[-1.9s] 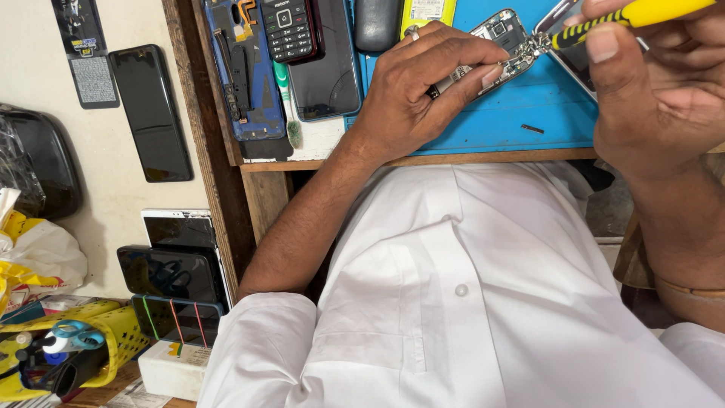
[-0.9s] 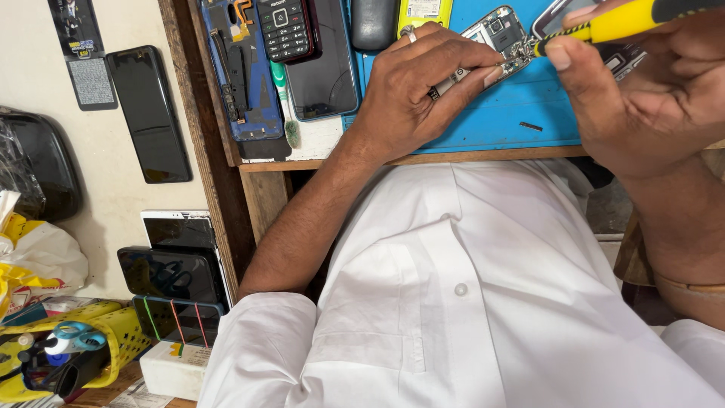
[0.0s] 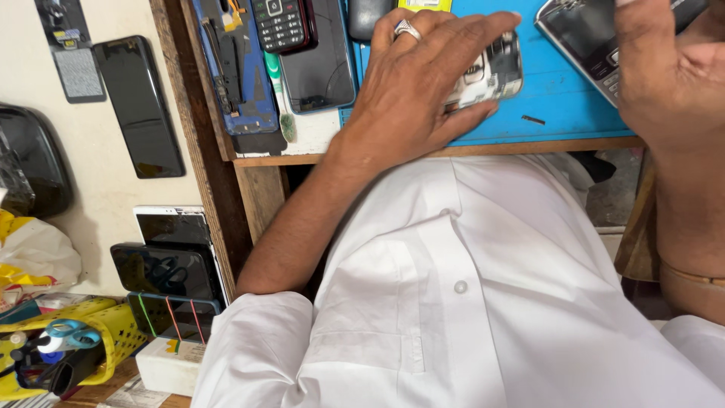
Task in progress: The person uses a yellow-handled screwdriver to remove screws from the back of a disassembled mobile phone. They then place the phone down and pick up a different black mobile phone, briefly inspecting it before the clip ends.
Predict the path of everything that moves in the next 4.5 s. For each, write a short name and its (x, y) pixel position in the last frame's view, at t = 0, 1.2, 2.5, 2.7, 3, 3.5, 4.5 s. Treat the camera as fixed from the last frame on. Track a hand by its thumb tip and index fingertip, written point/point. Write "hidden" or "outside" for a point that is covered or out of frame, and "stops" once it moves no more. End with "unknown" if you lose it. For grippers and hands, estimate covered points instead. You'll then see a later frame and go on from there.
yellow-handled screwdriver: hidden (540, 32) (534, 32) (531, 30) (544, 20) (569, 8) (537, 36)
opened phone with exposed back: (481, 75) (469, 87) (480, 78) stops
left hand: (493, 108)/(506, 24) (492, 86)/(483, 67) (498, 90)/(491, 47) (498, 90)/(490, 46) (503, 89)/(489, 52) (501, 85)/(491, 62) (511, 106)/(493, 44)
right hand: (635, 30)/(625, 80) (583, 40)/(590, 67) (578, 33)/(571, 33) (583, 35)/(574, 33) (612, 21)/(597, 7) (608, 16)/(581, 34) (600, 39)/(586, 29)

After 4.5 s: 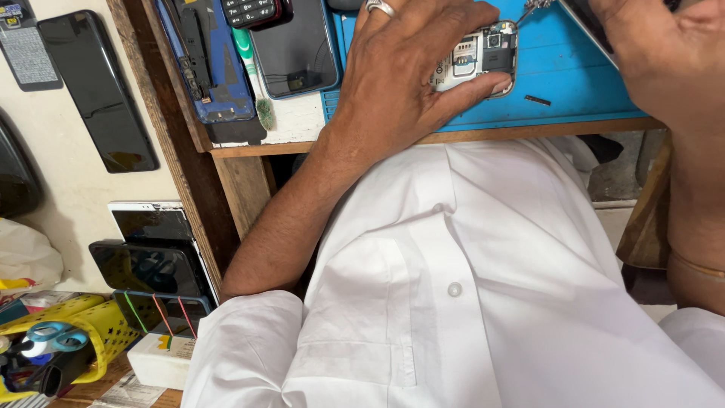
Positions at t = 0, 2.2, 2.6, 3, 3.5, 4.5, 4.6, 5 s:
yellow-handled screwdriver: (536, 5) hidden outside outside outside outside outside outside
opened phone with exposed back: (469, 59) (461, 69) (479, 89) (422, 160) (368, 194) stops
left hand: (507, 90)/(486, 18) (499, 107)/(457, 45) (514, 126)/(485, 54) (504, 166)/(468, 92) outside unknown

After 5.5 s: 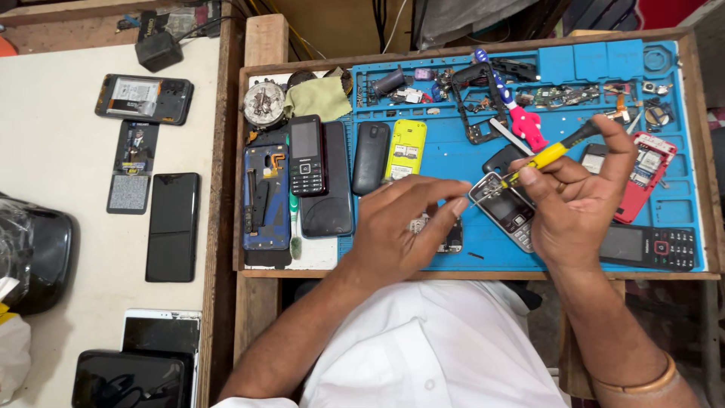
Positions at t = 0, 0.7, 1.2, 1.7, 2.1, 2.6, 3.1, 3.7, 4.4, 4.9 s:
yellow-handled screwdriver: (546, 156) (554, 160) (557, 155) (575, 147) (521, 171) (513, 180) (461, 172) (464, 179) stops
opened phone with exposed back: (428, 232) (432, 228) (433, 224) (382, 185) (398, 166) (429, 192) (429, 184) (404, 168) (413, 182) (429, 193)
black Samsung back cover: (507, 161) (507, 161) (507, 161) (507, 161) (507, 161) (507, 161) (507, 161) (528, 169) (522, 166) (487, 176)
left hand: (464, 208)/(467, 186) (454, 211)/(451, 202) (429, 258)/(430, 203) (386, 189)/(350, 133) (417, 207)/(413, 179) (446, 223)/(433, 215) (448, 218)/(430, 210) (405, 189)/(391, 142) (401, 194)/(406, 164) (417, 205)/(422, 166)
right hand: (529, 171)/(595, 130) (531, 179)/(605, 141) (537, 179)/(606, 143) (555, 170)/(624, 130) (504, 191)/(573, 143) (494, 194)/(546, 151) (455, 200)/(460, 160) (524, 189)/(552, 161) (531, 177)/(544, 162) (510, 179)/(507, 153)

